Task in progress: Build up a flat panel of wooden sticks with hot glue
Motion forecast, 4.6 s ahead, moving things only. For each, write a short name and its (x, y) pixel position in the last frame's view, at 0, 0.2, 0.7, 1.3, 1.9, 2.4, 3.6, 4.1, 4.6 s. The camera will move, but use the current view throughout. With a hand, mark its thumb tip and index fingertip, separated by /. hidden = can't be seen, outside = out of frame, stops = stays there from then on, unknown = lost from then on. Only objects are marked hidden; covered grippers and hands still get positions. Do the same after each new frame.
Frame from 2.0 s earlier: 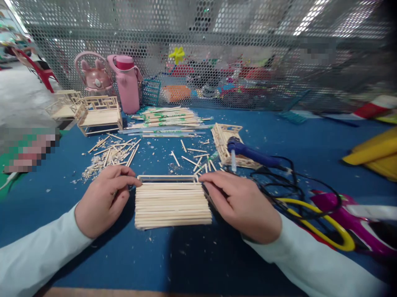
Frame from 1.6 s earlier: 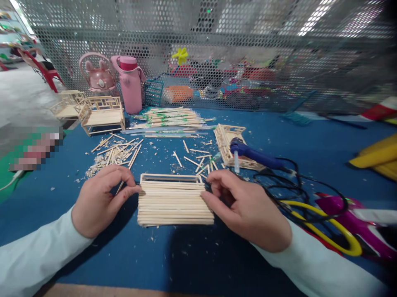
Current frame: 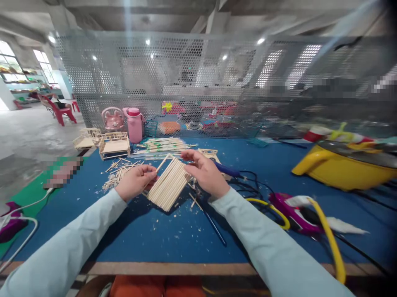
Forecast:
wooden stick panel: (169, 183) (166, 185) (166, 184) (168, 186) (167, 174) (163, 174) (158, 174) (159, 176) (158, 180)
left hand: (161, 174)/(156, 175) (158, 177)/(155, 177) (159, 185)/(160, 177) (160, 186)/(159, 177) (146, 169)/(140, 156) (159, 181)/(158, 176) (153, 173)/(151, 173) (154, 174)/(153, 172) (162, 183)/(161, 178)
right hand: (184, 166)/(180, 155) (180, 165)/(174, 158) (180, 168)/(173, 158) (180, 168)/(174, 159) (185, 166)/(193, 158) (181, 167)/(186, 163) (180, 172)/(176, 170) (182, 172)/(177, 169) (169, 185)/(158, 170)

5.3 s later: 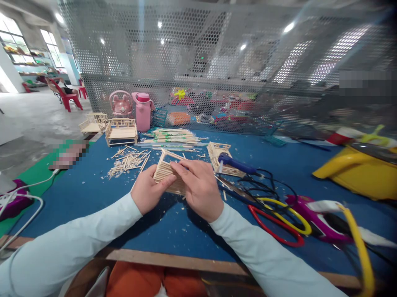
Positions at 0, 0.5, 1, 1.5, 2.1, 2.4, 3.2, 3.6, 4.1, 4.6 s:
wooden stick panel: (169, 172) (172, 165) (173, 166) (171, 164) (172, 164) (169, 177) (172, 191) (175, 192) stops
single wooden stick: (143, 168) hidden hidden hidden hidden hidden (140, 174) (172, 165) (169, 170) (167, 173)
left hand: (174, 175)/(172, 171) (165, 159)/(167, 161) (165, 162)/(165, 160) (144, 142)/(153, 152) (138, 143)/(157, 151) (155, 164)/(145, 153) (136, 180)/(132, 185) (155, 164)/(157, 167) (146, 167)/(146, 170) (149, 175)/(150, 173)
right hand: (181, 175)/(169, 164) (200, 160)/(200, 152) (199, 158)/(194, 155) (191, 162)/(189, 149) (193, 161)/(193, 149) (182, 173)/(188, 161) (185, 178)/(188, 163) (190, 169)/(185, 152) (194, 174)/(190, 178) (193, 175)/(188, 178)

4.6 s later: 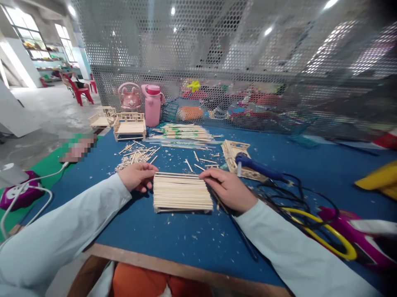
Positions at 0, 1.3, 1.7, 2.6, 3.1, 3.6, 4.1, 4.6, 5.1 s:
single wooden stick: (177, 174) (179, 176) (184, 171) (202, 173) (209, 192) (226, 225) (186, 155) (193, 166) (194, 170)
blue-handled cutting pliers: (239, 229) (239, 229) (239, 229) (238, 218) (267, 192) (261, 179) (222, 176) (206, 186) (203, 190)
left hand: (157, 174)/(157, 172) (161, 176)/(158, 174) (169, 165)/(172, 154) (191, 177)/(192, 179) (194, 193)/(200, 191) (215, 226)/(218, 231) (179, 163)/(184, 168) (185, 173)/(187, 185) (197, 178)/(191, 193)
right hand: (206, 177)/(199, 180) (207, 180)/(205, 184) (209, 174)/(204, 177) (234, 194)/(237, 199) (291, 224)/(280, 223) (225, 227)/(226, 215) (235, 208)/(219, 167) (223, 210)/(204, 177) (217, 211)/(205, 183)

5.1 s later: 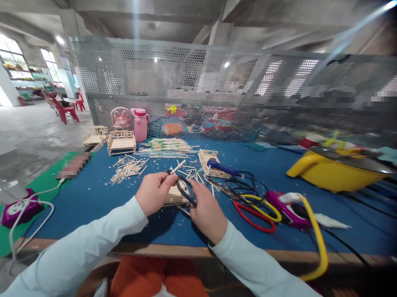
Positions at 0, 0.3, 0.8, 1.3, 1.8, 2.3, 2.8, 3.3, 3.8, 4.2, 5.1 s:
wooden stick panel: (174, 195) (174, 195) (174, 195) (174, 195) (174, 195) (172, 189) (172, 188) (172, 186) (171, 180) stops
single wooden stick: (174, 170) (173, 169) (177, 174) (180, 179) (166, 177) (171, 174) stops
blue-handled cutting pliers: (184, 187) (186, 186) (211, 196) (215, 209) (220, 223) stops
left hand: (176, 175)/(174, 188) (175, 173)/(174, 186) (157, 169)/(166, 163) (176, 183)/(185, 167) (150, 175)/(149, 180) (156, 174)/(155, 169) stops
right hand: (195, 201)/(184, 181) (200, 195)/(191, 176) (212, 204)/(219, 193) (184, 184)/(178, 184) (188, 177)/(182, 179) (191, 177)/(187, 180) (193, 178)/(187, 178) (191, 179)/(188, 181) (189, 178)/(186, 178) (189, 180)/(196, 174) (192, 175)/(195, 173)

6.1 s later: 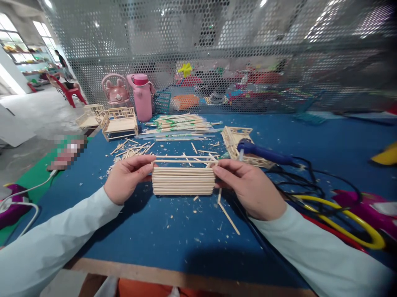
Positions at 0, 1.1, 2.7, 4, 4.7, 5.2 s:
wooden stick panel: (184, 177) (182, 208) stops
single wooden stick: (184, 161) (191, 183) (143, 165) (142, 162) (136, 148) (139, 148)
blue hot glue gun: (261, 153) (261, 153) (263, 172) (256, 165) (174, 162) (171, 162)
left hand: (155, 164)/(156, 159) (181, 186)/(178, 190) (140, 171)/(139, 180) (138, 170)/(137, 172) (133, 158)/(137, 158) (135, 159)/(140, 160)
right hand: (210, 166)/(209, 168) (201, 188)/(207, 194) (272, 180)/(261, 190) (265, 172)/(261, 187) (183, 164)/(185, 175) (180, 166)/(177, 170)

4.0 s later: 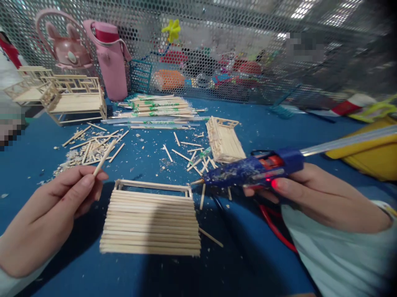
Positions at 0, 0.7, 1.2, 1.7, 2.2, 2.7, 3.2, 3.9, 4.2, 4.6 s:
single wooden stick: (103, 160) (89, 140) (94, 141) (95, 140) (139, 174) (164, 186) (164, 185) (165, 186) (164, 186) (106, 146)
blue hot glue gun: (254, 171) (145, 168) (141, 167) (162, 162) (236, 134) (231, 138) (232, 141) (230, 144) (241, 150) (241, 150)
left hand: (94, 174)/(97, 174) (82, 157)/(94, 155) (85, 158)/(98, 157) (87, 157)/(99, 154) (110, 179)/(131, 172) (136, 188)/(153, 194) (134, 189)/(149, 198) (136, 187)/(152, 197) (142, 186)/(154, 193) (101, 161)/(107, 155)
right hand: (265, 182)/(250, 193) (157, 171)/(161, 183) (153, 172)/(151, 172) (178, 168)/(176, 176) (238, 138)/(231, 124) (234, 144)/(223, 128) (233, 144)/(222, 130) (234, 145)/(220, 134) (257, 143)/(248, 118) (227, 193)/(222, 186)

